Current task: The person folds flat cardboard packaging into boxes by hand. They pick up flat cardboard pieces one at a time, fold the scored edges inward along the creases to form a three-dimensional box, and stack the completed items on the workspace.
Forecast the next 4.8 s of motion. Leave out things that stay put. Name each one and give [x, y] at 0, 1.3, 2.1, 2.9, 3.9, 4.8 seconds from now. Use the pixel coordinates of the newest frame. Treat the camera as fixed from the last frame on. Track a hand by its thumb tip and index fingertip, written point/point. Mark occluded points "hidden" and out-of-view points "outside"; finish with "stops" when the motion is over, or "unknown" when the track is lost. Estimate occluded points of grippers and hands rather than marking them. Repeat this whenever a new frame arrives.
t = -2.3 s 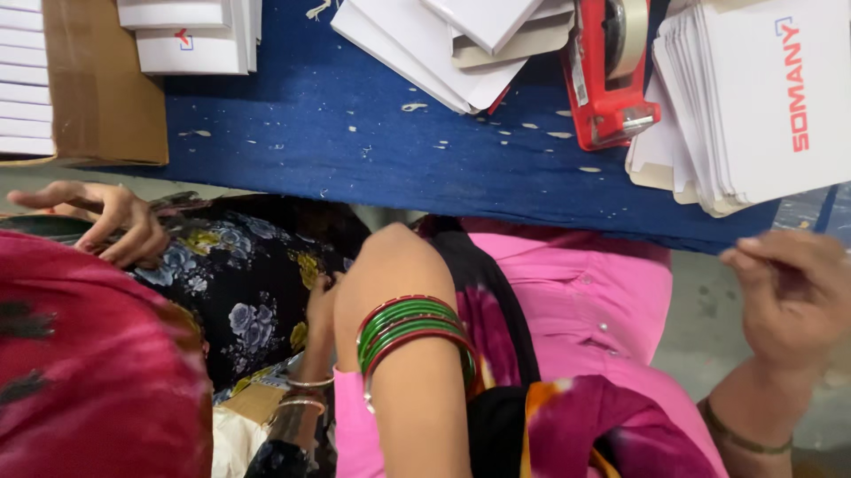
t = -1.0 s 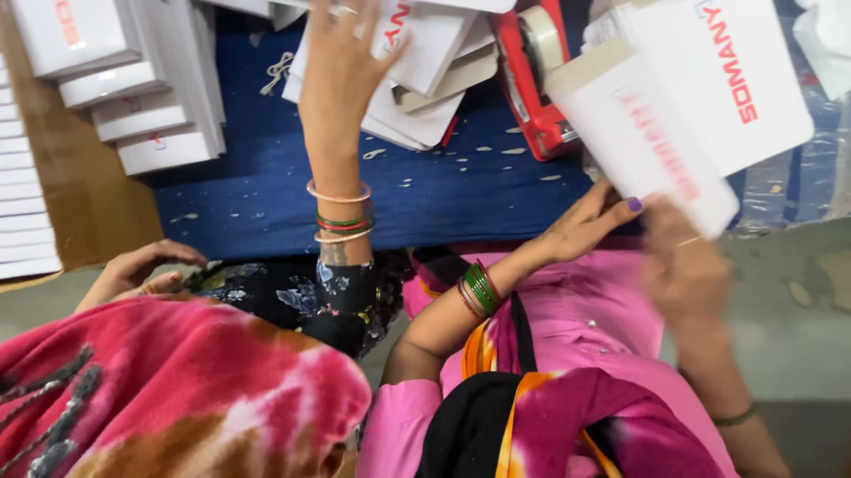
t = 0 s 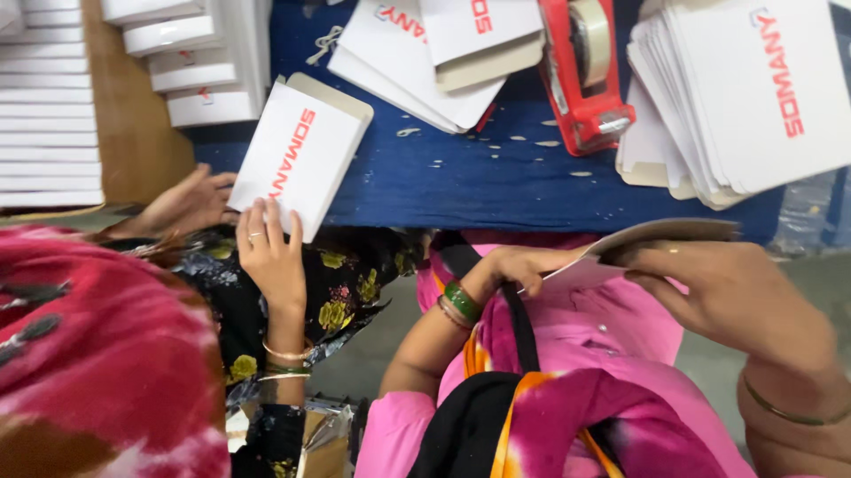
white SOMANY cardboard box: [636, 247] [621, 210] [606, 221] [626, 231] [666, 166] [679, 130]
left hand: [533, 299]/[615, 253] [590, 284]/[569, 179] [573, 246]/[566, 211] [585, 275]/[578, 196] [561, 254]/[543, 177] [175, 119]/[176, 96]
right hand: [635, 284]/[630, 265] [645, 282]/[670, 177] [596, 248]/[612, 215] [607, 289]/[616, 237] [618, 230]/[653, 191] [187, 91]/[222, 69]

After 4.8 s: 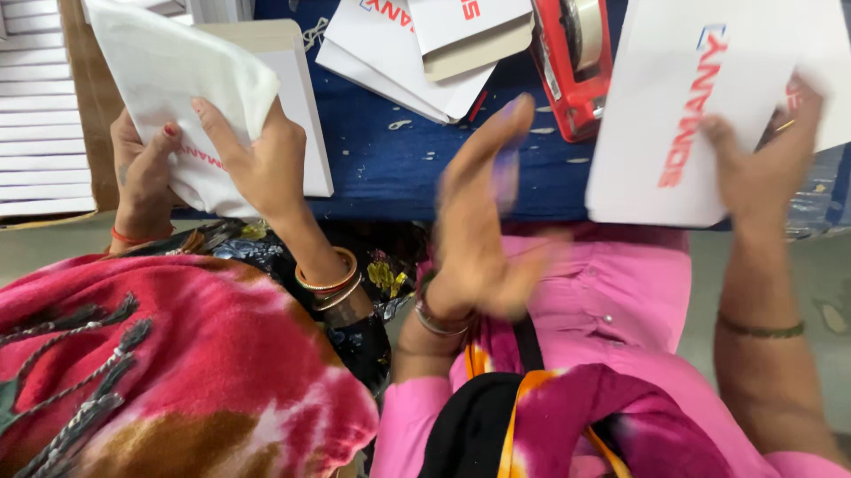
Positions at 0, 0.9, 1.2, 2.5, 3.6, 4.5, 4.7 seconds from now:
left hand: [175, 121]/[176, 98] [179, 137]/[186, 128] [174, 137]/[178, 113] [202, 184]/[194, 167] [203, 116]/[213, 102] [225, 141]/[223, 141] [206, 166]/[199, 162]
right hand: [187, 91]/[221, 67] [208, 120]/[232, 98] [191, 104]/[213, 87] [332, 98]/[348, 86] [353, 76]/[366, 61] [701, 166]/[767, 132] [713, 200]/[753, 161]

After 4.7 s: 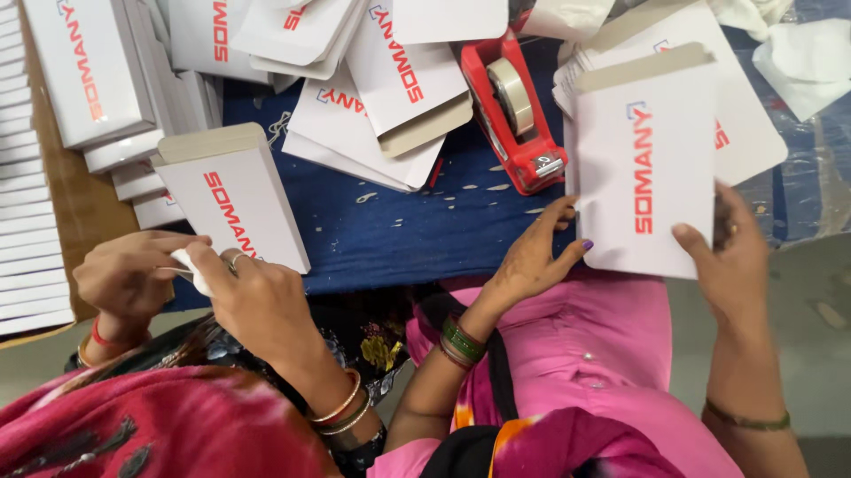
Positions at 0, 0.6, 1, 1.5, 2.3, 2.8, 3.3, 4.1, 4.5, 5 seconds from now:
white SOMANY cardboard box: [645, 166] [645, 280] [605, 268] [618, 259] [613, 279] [581, 280] [581, 276] [603, 291] stops
left hand: [171, 262]/[164, 258] [432, 222]/[427, 189] [556, 273]/[558, 251] [566, 270]/[571, 231] [566, 278]/[562, 254] [536, 261]/[541, 245] [537, 270]/[530, 259] [563, 286]/[566, 263] [556, 292]/[580, 276] [562, 284]/[569, 266]
right hand: [677, 230]/[708, 189] [706, 274]/[781, 222] [637, 312]/[627, 219] [660, 254]/[721, 220] [662, 264]/[675, 243] [643, 254]/[644, 245] [665, 253]/[674, 220] [663, 278]/[668, 249] [657, 287]/[651, 277] [650, 286]/[648, 274]

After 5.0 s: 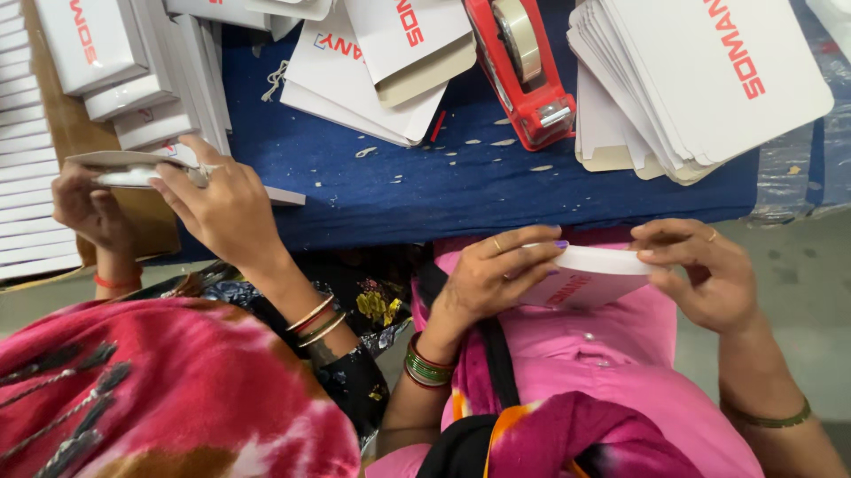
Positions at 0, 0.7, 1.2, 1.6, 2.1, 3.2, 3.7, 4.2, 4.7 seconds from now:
white SOMANY cardboard box: [588, 274] [595, 267] [594, 264] [499, 268] [469, 265] [521, 270] [504, 264] [488, 257] [484, 242]
left hand: [553, 265]/[559, 246] [556, 261]/[569, 247] [564, 274]/[571, 256] [475, 285]/[462, 291] [463, 275]/[459, 279] [538, 283]/[538, 291] [556, 292]/[549, 301] [553, 298]/[555, 307] [512, 270]/[507, 235]
right hand: [650, 271]/[647, 258] [660, 259]/[651, 249] [642, 262]/[639, 250] [584, 77]/[586, 42] [587, 111]/[609, 66] [584, 273]/[584, 262] [596, 282]/[652, 211] [570, 267]/[649, 183] [534, 236]/[640, 147]

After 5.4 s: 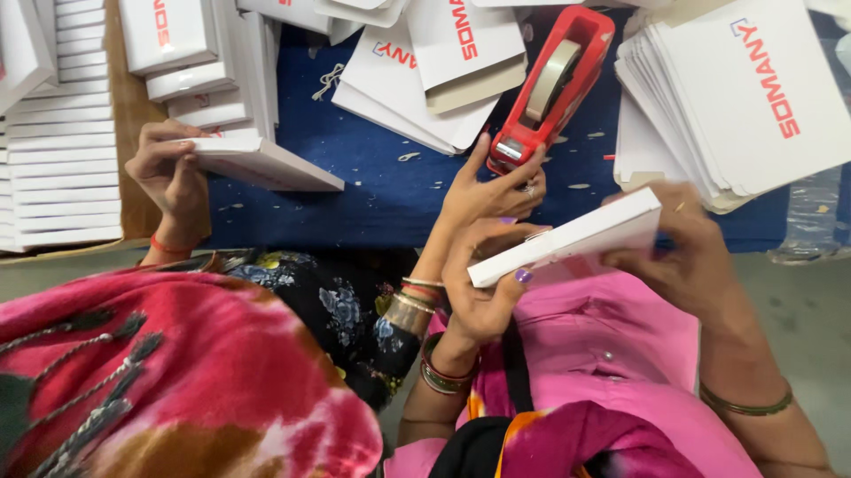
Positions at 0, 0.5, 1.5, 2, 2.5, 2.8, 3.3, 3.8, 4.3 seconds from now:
white SOMANY cardboard box: [572, 243] [559, 154] outside stops
white SOMANY cardboard box: [755, 85] [755, 85] [736, 132] [636, 180] [661, 260] [626, 297] [633, 287] [655, 230] [637, 232]
left hand: [527, 268]/[512, 220] [560, 300]/[530, 235] [639, 275]/[639, 219] [610, 232]/[621, 214] [584, 321]/[634, 261] [548, 348]/[659, 267] [567, 337]/[642, 270] [588, 264]/[597, 208] [610, 277]/[601, 224]

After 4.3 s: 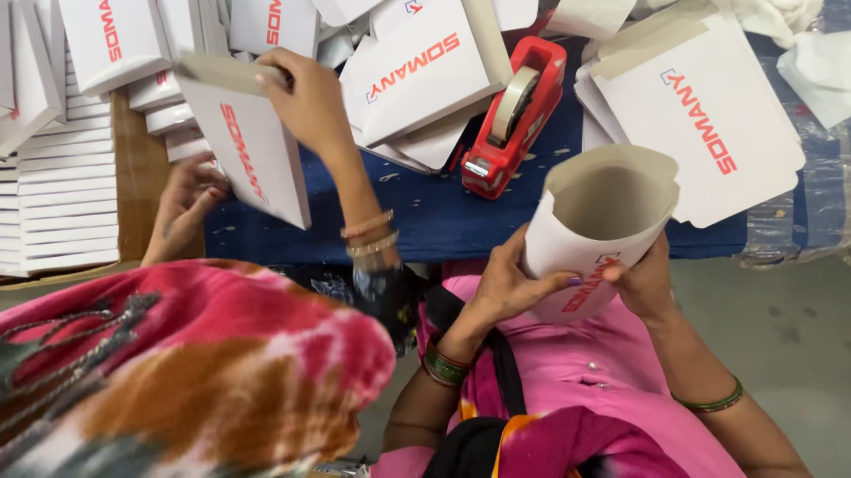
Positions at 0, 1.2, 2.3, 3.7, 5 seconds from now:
white SOMANY cardboard box: [598, 236] [575, 249] [579, 281] [599, 296] [514, 304]
left hand: [572, 281]/[562, 231] [524, 254]/[521, 219] [529, 267]/[524, 258] [567, 302]/[582, 275] [471, 341]/[458, 349]
right hand: [610, 276]/[620, 202] [611, 263]/[639, 222] [644, 254]/[639, 251] [674, 290]/[659, 279] [529, 185]/[529, 151]

